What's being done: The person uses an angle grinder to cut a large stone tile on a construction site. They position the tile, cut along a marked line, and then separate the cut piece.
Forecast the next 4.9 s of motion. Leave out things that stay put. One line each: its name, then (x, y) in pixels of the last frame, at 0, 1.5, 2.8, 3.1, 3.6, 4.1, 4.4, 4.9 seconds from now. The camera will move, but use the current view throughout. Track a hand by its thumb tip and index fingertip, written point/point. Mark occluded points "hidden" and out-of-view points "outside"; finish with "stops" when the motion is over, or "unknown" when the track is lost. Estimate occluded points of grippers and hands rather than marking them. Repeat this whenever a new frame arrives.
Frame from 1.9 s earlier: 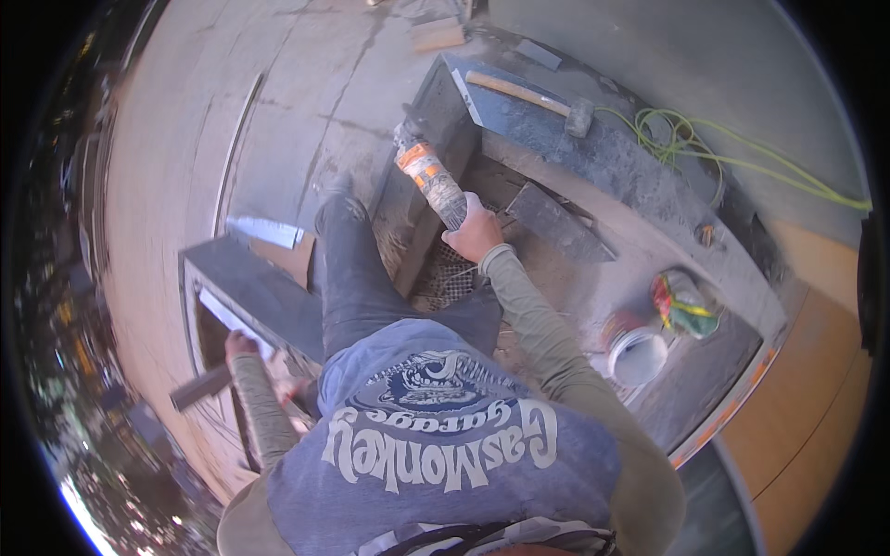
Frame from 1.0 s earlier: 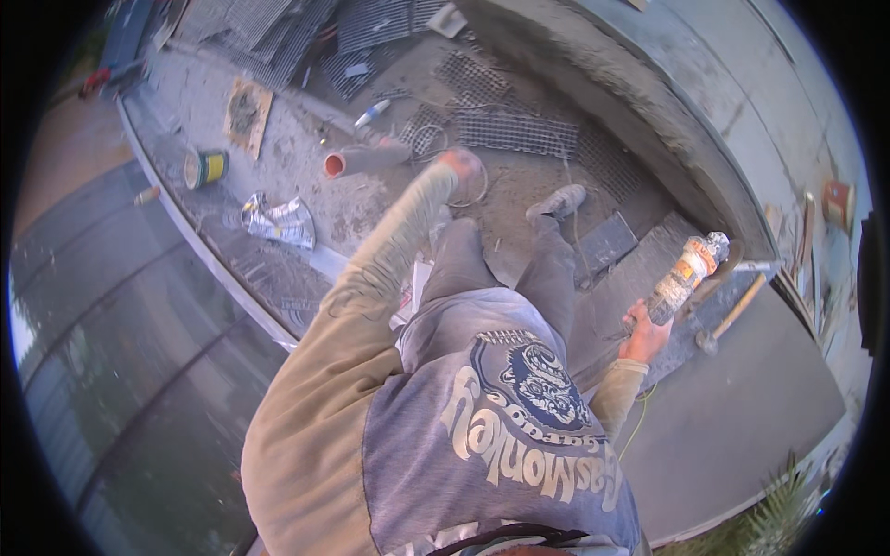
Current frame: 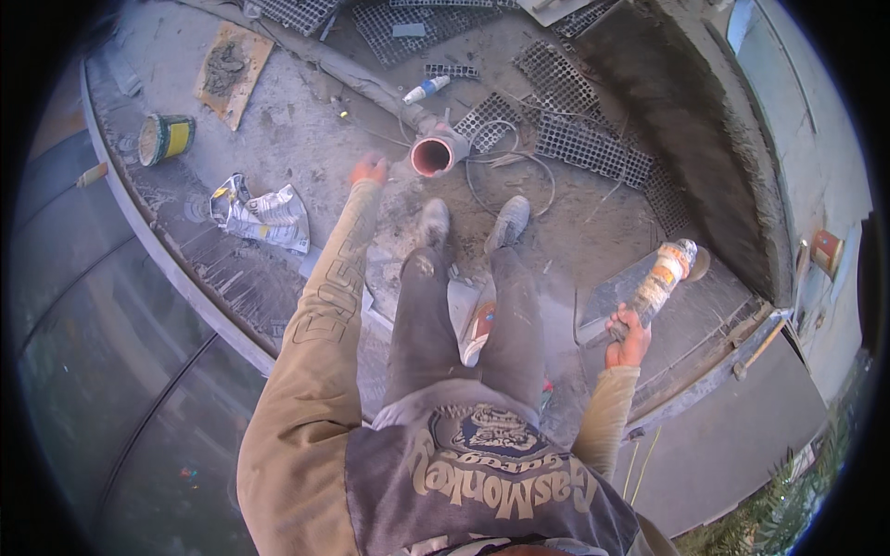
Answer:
orange and white angle grinder: (658, 284) (555, 332) (525, 311) (517, 316) (436, 271) (340, 221) (333, 194) (327, 168)
blue and white power connector: (416, 95) (374, 187) (383, 228) (372, 226) (353, 223) (335, 220) stops
blue and white power connector: (435, 85) (384, 198) hidden (360, 227) stops
left hand: (383, 161)/(381, 160) (383, 201)/(373, 186) (392, 226)/(388, 236) (352, 240)/(349, 244) (333, 234)/(333, 228) (362, 304)/(362, 294) (335, 301)/(331, 284) (316, 300)/(316, 283)
right hand: (625, 311)/(632, 302) (540, 357)/(550, 348) (514, 341)/(524, 335) (500, 343)/(514, 339) (444, 325)/(467, 307) (360, 250)/(369, 221) (350, 210)/(352, 193) (349, 183)/(343, 163)

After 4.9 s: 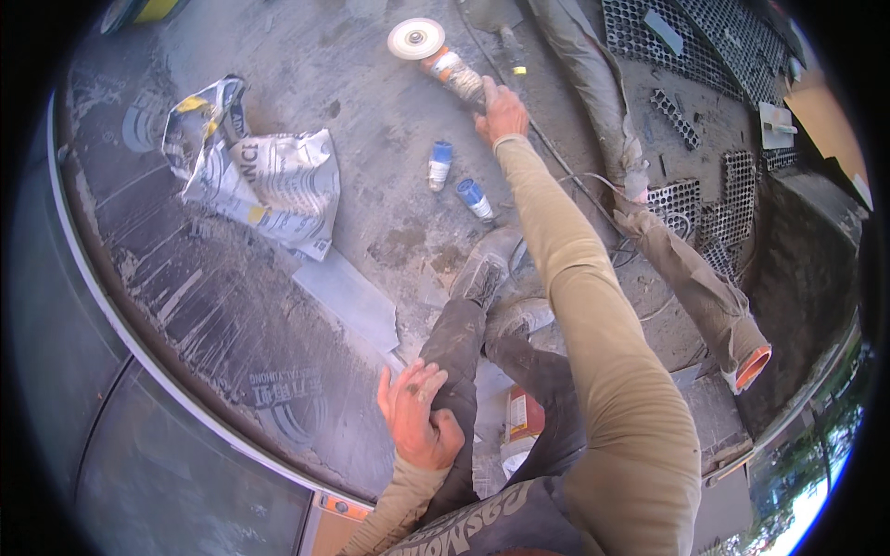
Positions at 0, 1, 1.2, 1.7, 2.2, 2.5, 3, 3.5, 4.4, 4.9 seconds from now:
orange and white angle grinder: (451, 69) (429, 79) (429, 79) (429, 79) hidden hidden hidden hidden hidden hidden
dark stone tile with pointed end: (658, 385) (658, 385) (658, 385) (658, 385) (658, 385) (658, 385) (658, 385) (649, 386) (709, 447) (762, 454)
left hand: (435, 412)/(441, 376) (472, 392)/(486, 374) (505, 392)/(517, 380) (529, 380)/(532, 353) (670, 465)/(667, 454) (672, 451)/(668, 442) (709, 349)/(709, 334) (679, 367)/(683, 355) (747, 400)/(745, 394) (792, 401)/(788, 393)
right hand: (477, 116)/(487, 79) (532, 357)/(549, 333) (591, 431)/(603, 416) (491, 498)/(489, 492) (583, 506)/(578, 501) (597, 497)/(591, 491) (609, 437)/(602, 430) (597, 395)/(586, 386) (660, 463)/(658, 446) (738, 468)/(737, 463)

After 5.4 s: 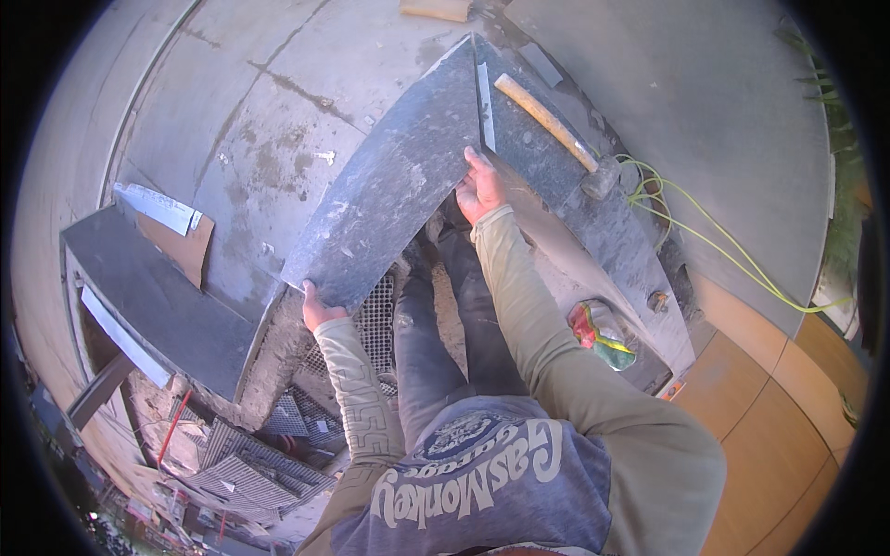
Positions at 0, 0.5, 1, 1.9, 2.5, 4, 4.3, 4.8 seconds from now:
dark stone tile with pointed end: (389, 188) (401, 168) (406, 168) (395, 182) (400, 166) (408, 162) stops
left hand: (327, 292)/(310, 286) (309, 269)/(322, 269) (319, 270)/(321, 281) (302, 254)/(319, 276) (298, 258)/(318, 272) (293, 259)/(315, 276) (294, 258)/(314, 275) (295, 255)/(319, 264)
right hand: (471, 156)/(465, 150) (474, 145)/(468, 144) (472, 145)/(462, 148) (468, 52)/(478, 44) (459, 55)/(463, 47) (451, 53)/(455, 48) stops

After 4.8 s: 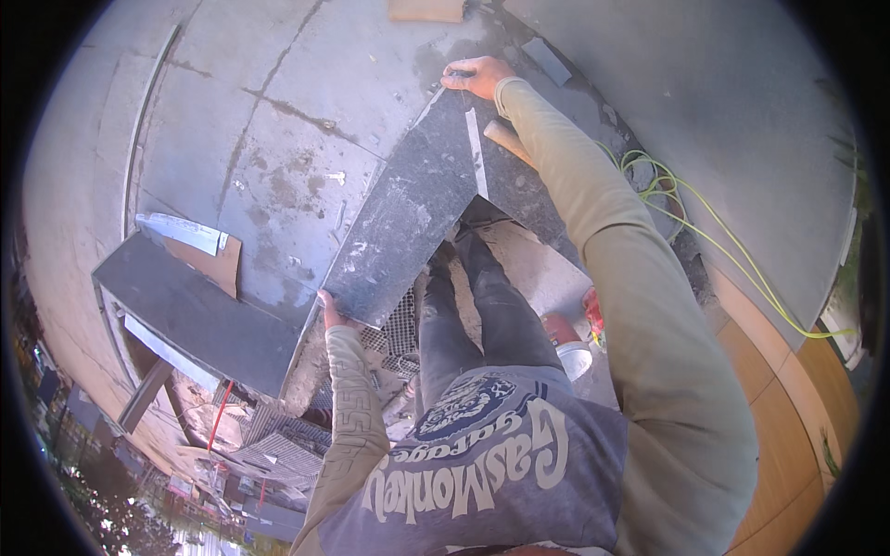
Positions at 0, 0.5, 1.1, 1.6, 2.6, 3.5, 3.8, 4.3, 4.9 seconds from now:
dark stone tile with pointed end: (406, 211) (398, 230) (399, 228) (399, 233) (401, 221) (407, 186) (403, 188) (373, 215) (386, 251)
left hand: (320, 287)/(342, 285) (317, 292)/(340, 293) (324, 281)/(343, 286) (323, 285)/(341, 287) (331, 293)/(343, 295) (345, 316)/(357, 322) (347, 314)/(359, 321) (338, 329)/(350, 337) (337, 301)/(351, 305)
right hand: (445, 82)/(450, 73) (391, 89)/(400, 80) (399, 90)/(401, 90) (403, 87)/(409, 85) (439, 51)/(431, 42) (440, 38)/(442, 24) (432, 39)/(439, 25) (426, 40)/(440, 30) (433, 34)/(448, 25)

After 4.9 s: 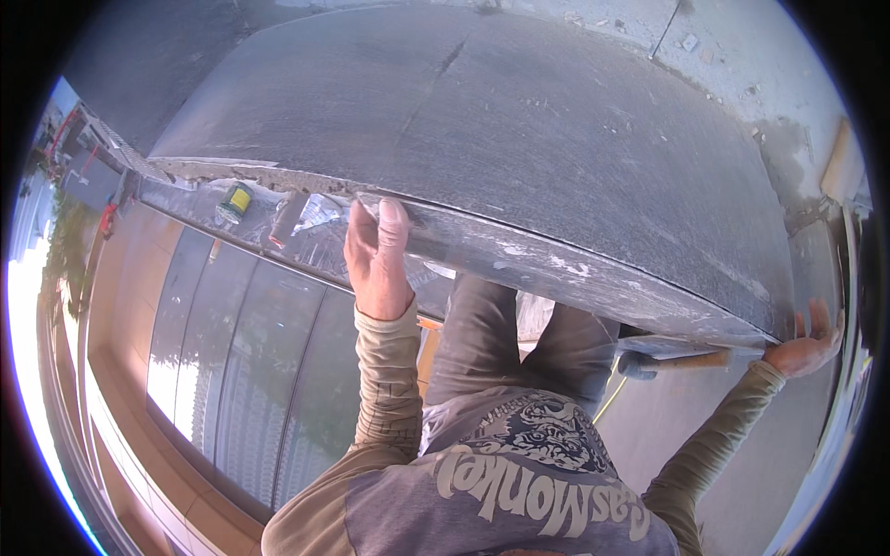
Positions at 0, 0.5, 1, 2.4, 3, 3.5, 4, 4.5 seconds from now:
dark stone tile with pointed end: (563, 274) (594, 282) (677, 324) (669, 400) (600, 233) (615, 406) (541, 441) (524, 442)
left hand: (383, 195)/(396, 212) (378, 194)/(382, 201) (351, 185)/(372, 194) (369, 138)/(380, 132) (373, 120)/(392, 104) (369, 170)/(388, 133) (328, 228)/(345, 184) (355, 220)/(390, 164)
right hand: (835, 333)/(837, 311) (829, 333)/(832, 318) (831, 326)/(831, 299) (782, 279)/(807, 273) (809, 357)/(796, 338) (657, 325)/(657, 299) (659, 348)/(654, 301) (557, 357)/(559, 322)

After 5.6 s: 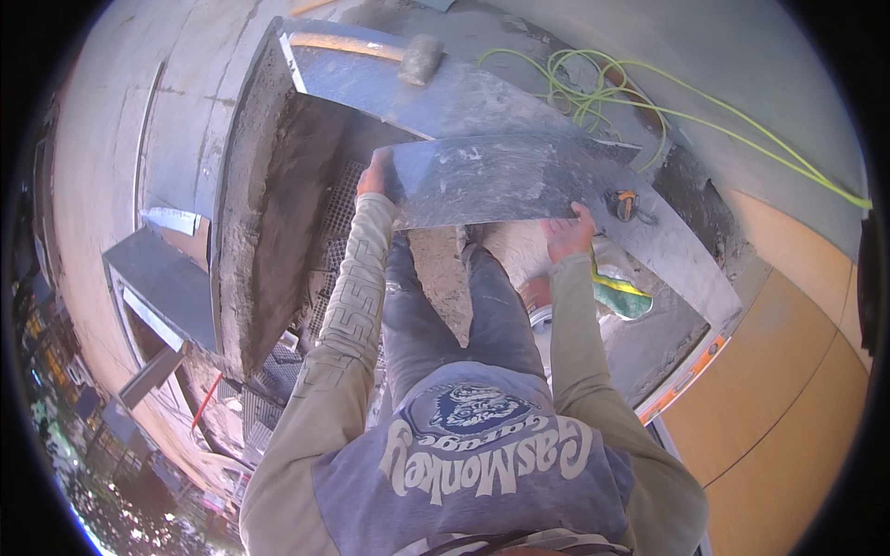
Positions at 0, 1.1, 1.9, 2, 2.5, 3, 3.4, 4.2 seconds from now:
dark stone tile with pointed end: (498, 181) (438, 213) (457, 291) (457, 291) hidden hidden hidden hidden
left hand: (384, 148)/(395, 161) (407, 216)/(397, 212) (465, 425)/(464, 423) (463, 428)/(463, 426) (483, 463)/(485, 458) (450, 460)/(451, 453) (419, 418)/(423, 412) (412, 436)/(414, 432)
right hand: (577, 202)/(564, 211) (559, 198)/(547, 202) (426, 323)/(434, 316) (435, 352)/(441, 345) (426, 428)/(427, 423) (438, 422)/(441, 419) (441, 402)/(440, 398) (443, 412)/(437, 405)

